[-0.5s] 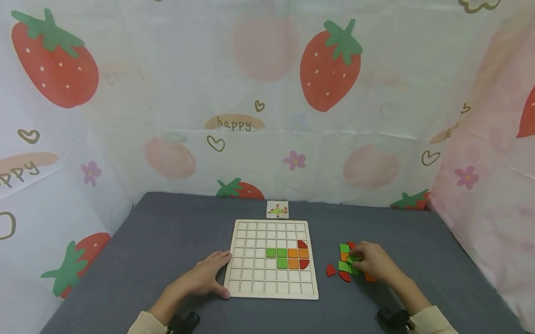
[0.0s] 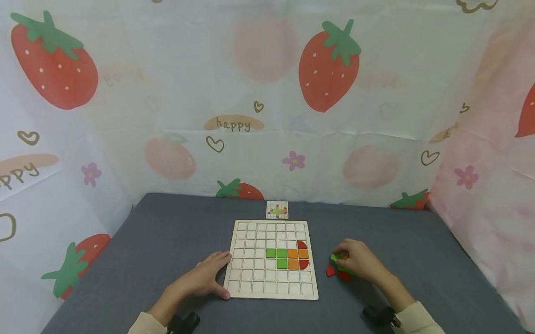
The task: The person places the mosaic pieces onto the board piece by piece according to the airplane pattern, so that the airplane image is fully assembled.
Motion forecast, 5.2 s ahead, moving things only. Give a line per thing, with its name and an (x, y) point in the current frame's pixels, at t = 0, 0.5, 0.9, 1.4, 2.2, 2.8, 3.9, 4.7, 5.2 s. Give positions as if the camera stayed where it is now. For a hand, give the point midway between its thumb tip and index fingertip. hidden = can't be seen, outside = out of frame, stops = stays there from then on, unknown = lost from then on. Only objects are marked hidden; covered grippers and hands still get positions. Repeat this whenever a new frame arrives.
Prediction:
green square mosaic tile: (335, 258) (321, 252) (306, 251) (292, 251) (274, 257) (271, 262) stops
right hand: (327, 253) (313, 248) (300, 246) (287, 246) (270, 252) (266, 257) (267, 258) (279, 251) (302, 245)

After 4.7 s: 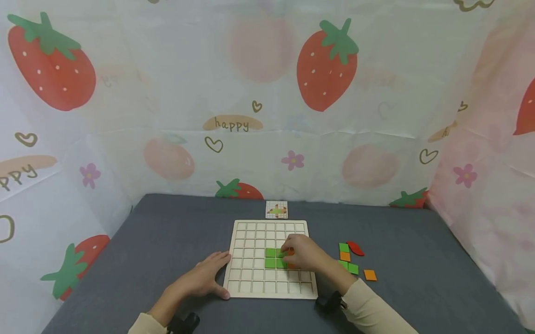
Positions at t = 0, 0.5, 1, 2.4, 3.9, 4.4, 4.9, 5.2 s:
green square mosaic tile: (344, 248) hidden hidden (342, 246) (332, 240) (319, 239) (304, 238) (292, 238)
right hand: (278, 250) (301, 244) (320, 242) (331, 241) (322, 236) (310, 235) (295, 235) (285, 235)

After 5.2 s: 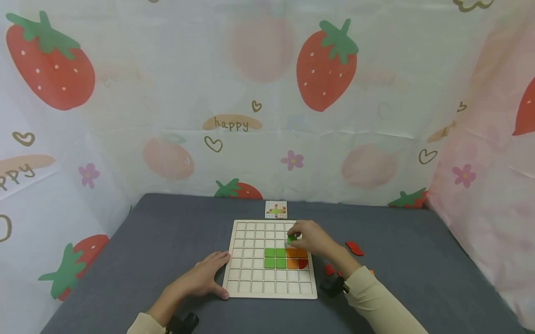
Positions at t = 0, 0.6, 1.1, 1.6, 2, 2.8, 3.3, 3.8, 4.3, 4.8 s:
green square mosaic tile: (292, 238) (269, 245) (260, 248) (258, 250) stops
right hand: (284, 235) (263, 241) (255, 245) (253, 247) (253, 247) (256, 244) (280, 241) (310, 246) (327, 253) (339, 262)

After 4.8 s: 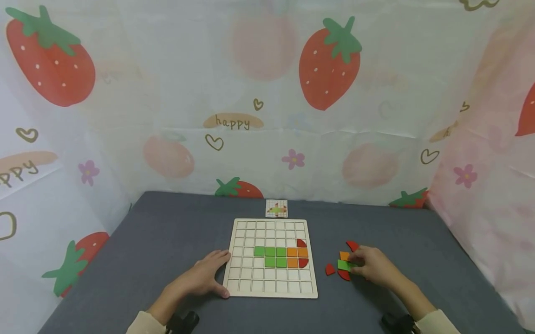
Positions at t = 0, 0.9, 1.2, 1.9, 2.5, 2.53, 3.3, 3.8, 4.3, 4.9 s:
green square mosaic tile: (352, 267) (352, 268) (353, 268) (348, 264) (324, 262) (321, 261) (294, 249) (279, 248) (265, 251) (258, 259)
right hand: (339, 262) (339, 265) (340, 265) (335, 261) (314, 255) (313, 255) (285, 245) (271, 245) (260, 248) (252, 254)

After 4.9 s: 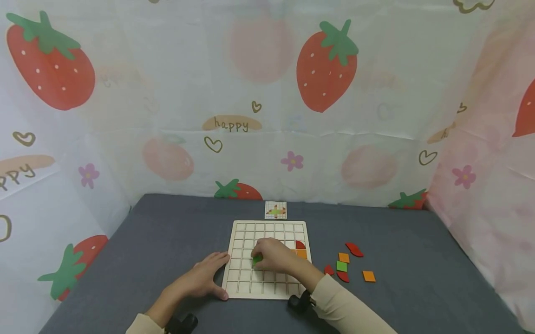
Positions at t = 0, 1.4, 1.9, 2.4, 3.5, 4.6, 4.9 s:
right hand: (251, 256) (253, 258) (262, 253) (280, 253) (319, 260) unknown

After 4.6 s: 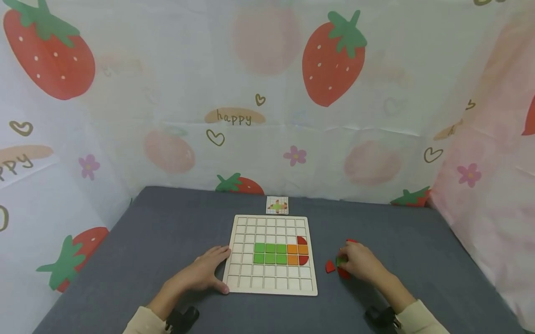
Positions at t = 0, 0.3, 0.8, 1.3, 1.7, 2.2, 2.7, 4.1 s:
green square mosaic tile: hidden (340, 262) (340, 262) (340, 263) (340, 263) (341, 262) (339, 260) (275, 249)

